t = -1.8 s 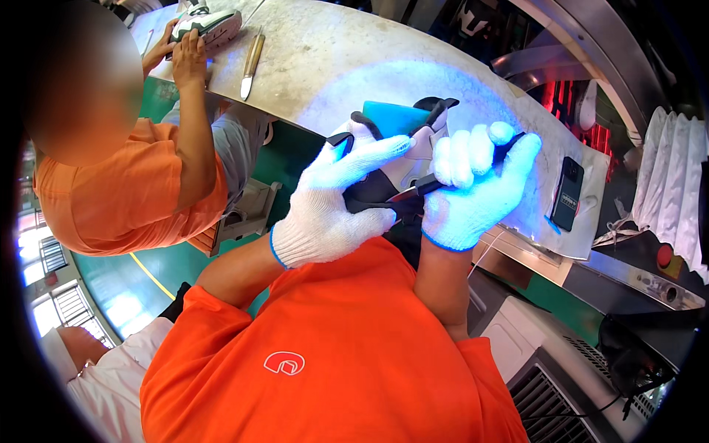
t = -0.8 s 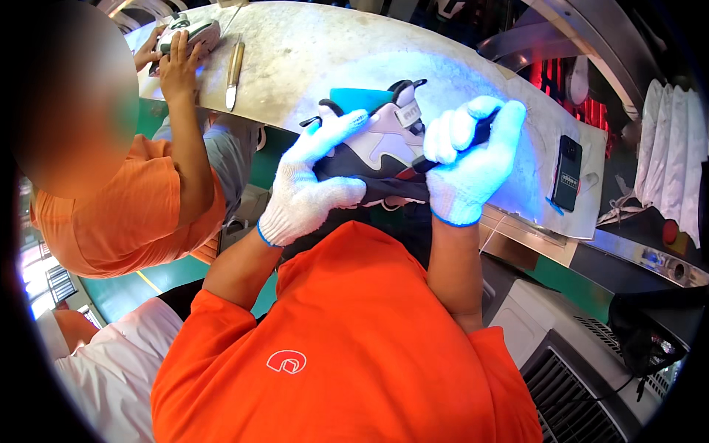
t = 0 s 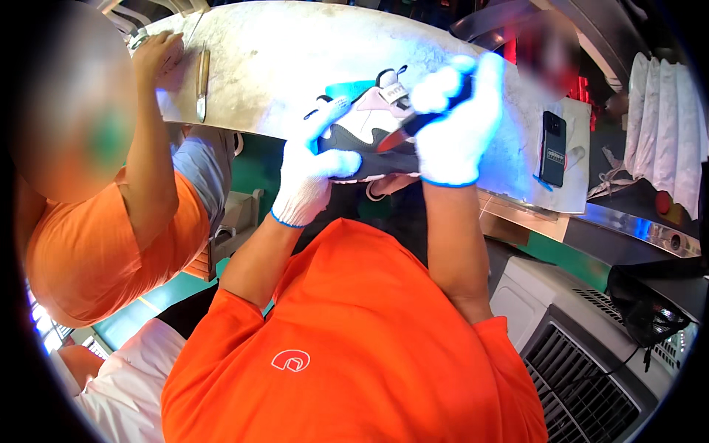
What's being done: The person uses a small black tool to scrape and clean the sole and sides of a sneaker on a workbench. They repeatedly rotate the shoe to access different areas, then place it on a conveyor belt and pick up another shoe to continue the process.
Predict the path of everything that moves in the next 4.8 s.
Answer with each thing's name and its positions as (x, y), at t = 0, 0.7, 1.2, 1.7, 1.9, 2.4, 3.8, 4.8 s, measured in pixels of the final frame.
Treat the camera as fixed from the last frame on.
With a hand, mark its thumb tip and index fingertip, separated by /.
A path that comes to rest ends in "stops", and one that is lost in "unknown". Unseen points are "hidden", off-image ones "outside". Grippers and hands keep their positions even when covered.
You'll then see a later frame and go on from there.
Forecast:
white and gray sneaker with teal last: (366, 133) (388, 112) (388, 107) (457, 124) (401, 112) (384, 101) (410, 117) (416, 113)
black-handled scraping knife: (423, 120) hidden hidden (504, 118) (494, 103) (471, 87) (481, 124) (477, 126)
left hand: (352, 165)/(346, 105) (367, 143)/(362, 74) (371, 101)/(371, 69) (448, 157)/(472, 104) (347, 130)/(355, 76) (321, 126)/(333, 76) (396, 154)/(430, 72) (405, 154)/(432, 68)
right hand: (500, 61)/(465, 71) (425, 142)/(448, 106) (424, 124)/(440, 112) (486, 105)/(475, 104) (463, 84)/(449, 83) (434, 70)/(438, 87) (541, 88)/(508, 81) (537, 92)/(503, 89)

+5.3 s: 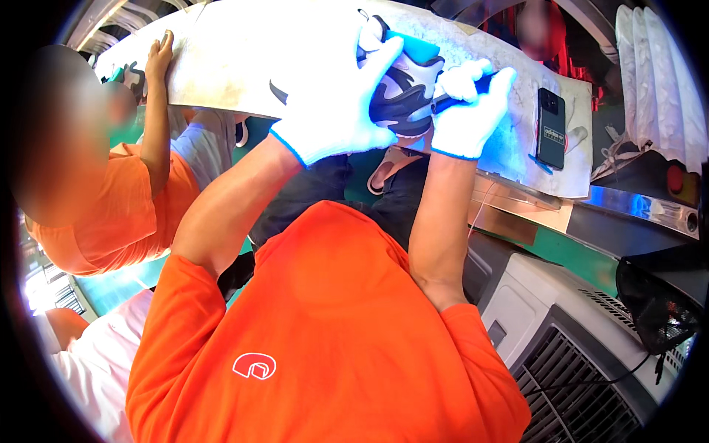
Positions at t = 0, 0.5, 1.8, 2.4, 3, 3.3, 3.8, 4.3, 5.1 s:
white and gray sneaker with teal last: (390, 86) (389, 84) (368, 88) (360, 90) (373, 88) (376, 85) (387, 87) (376, 98) (380, 91)
black-handled scraping knife: (449, 100) (448, 93) (486, 119) (486, 119) (486, 119) (486, 119) (486, 119) (486, 119) (469, 120)
left hand: (387, 126)/(391, 39) (388, 125)/(391, 40) (313, 116)/(319, 60) (305, 124)/(316, 70) (342, 120)/(330, 66) (354, 118)/(335, 64) (382, 126)/(356, 64) (366, 140)/(346, 72) (367, 126)/(348, 60)
right hand: (520, 74)/(489, 66) (519, 70)/(487, 62) (402, 107)/(416, 94) (398, 113)/(415, 82) (396, 113)/(414, 85) (394, 113)/(413, 88) (390, 121)/(411, 94) (400, 151)/(403, 126) (460, 98)/(463, 101)

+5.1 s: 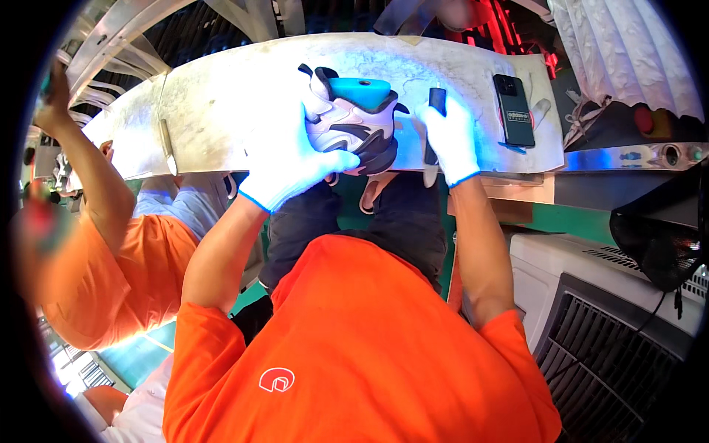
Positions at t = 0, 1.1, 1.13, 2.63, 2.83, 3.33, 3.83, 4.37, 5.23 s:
white and gray sneaker with teal last: (346, 124) (333, 143) (335, 140) (319, 155) (306, 141) (326, 131) (327, 140) (322, 90) (332, 73)
black-handled scraping knife: (434, 127) (394, 157) (396, 154) hidden (355, 75) (411, 101) (411, 101) (411, 101) (396, 104)
left hand: (342, 159)/(310, 102) (343, 167)/(317, 111) (341, 159)/(318, 106) (334, 191)/(330, 158) (344, 156)/(334, 129) (258, 110)/(265, 97) (291, 108)/(273, 74) (276, 116)/(265, 98) (311, 114)/(292, 65)
right hand: (421, 108)/(425, 111) (399, 123)/(390, 123) (404, 114)/(393, 114) (314, 115)/(311, 109) (339, 88)/(350, 82) (348, 172)/(369, 118) (351, 181)/(369, 136) (375, 80)/(397, 55) (387, 109)/(395, 108)

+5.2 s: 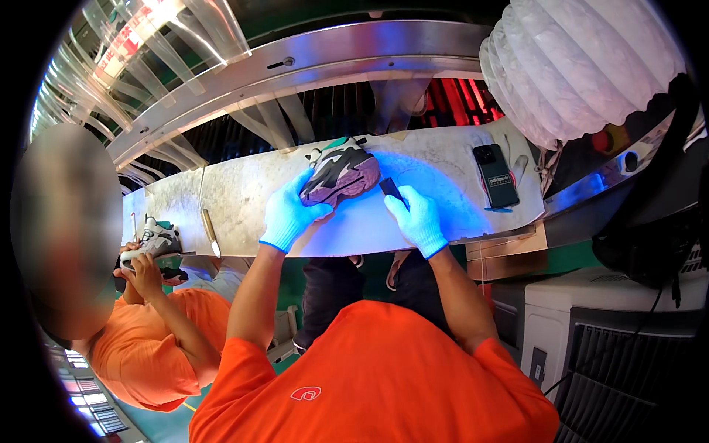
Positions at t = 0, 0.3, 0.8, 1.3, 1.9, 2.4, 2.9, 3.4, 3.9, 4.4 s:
white and gray sneaker with teal last: (340, 174) (341, 176) (350, 216) outside hidden hidden hidden hidden hidden hidden
black-handled scraping knife: (393, 194) (391, 191) (423, 209) stops
soleless sneaker upper on teal last: hidden hidden hidden hidden hidden hidden (379, 123) (326, 228) (327, 226) (325, 241)
black shoe sole: outside outside outside outside outside outside outside outside (368, 135) (376, 224)
left hand: (328, 210)/(308, 170) (329, 211)/(308, 172) (330, 235)/(314, 210) (325, 226)/(294, 202) (326, 227)/(307, 210) (328, 229)/(309, 212) (317, 226)/(298, 208) (350, 248)/(301, 218) (348, 248)/(307, 218) (337, 290)/(328, 274)
right hand: (387, 199)/(394, 196) (388, 198)/(397, 195) (367, 206)/(363, 181) outside (301, 118)/(290, 100) (401, 96)/(416, 98) (386, 133)/(386, 137) (353, 14)/outside (394, 227)/(382, 214) (387, 275)/(394, 248)

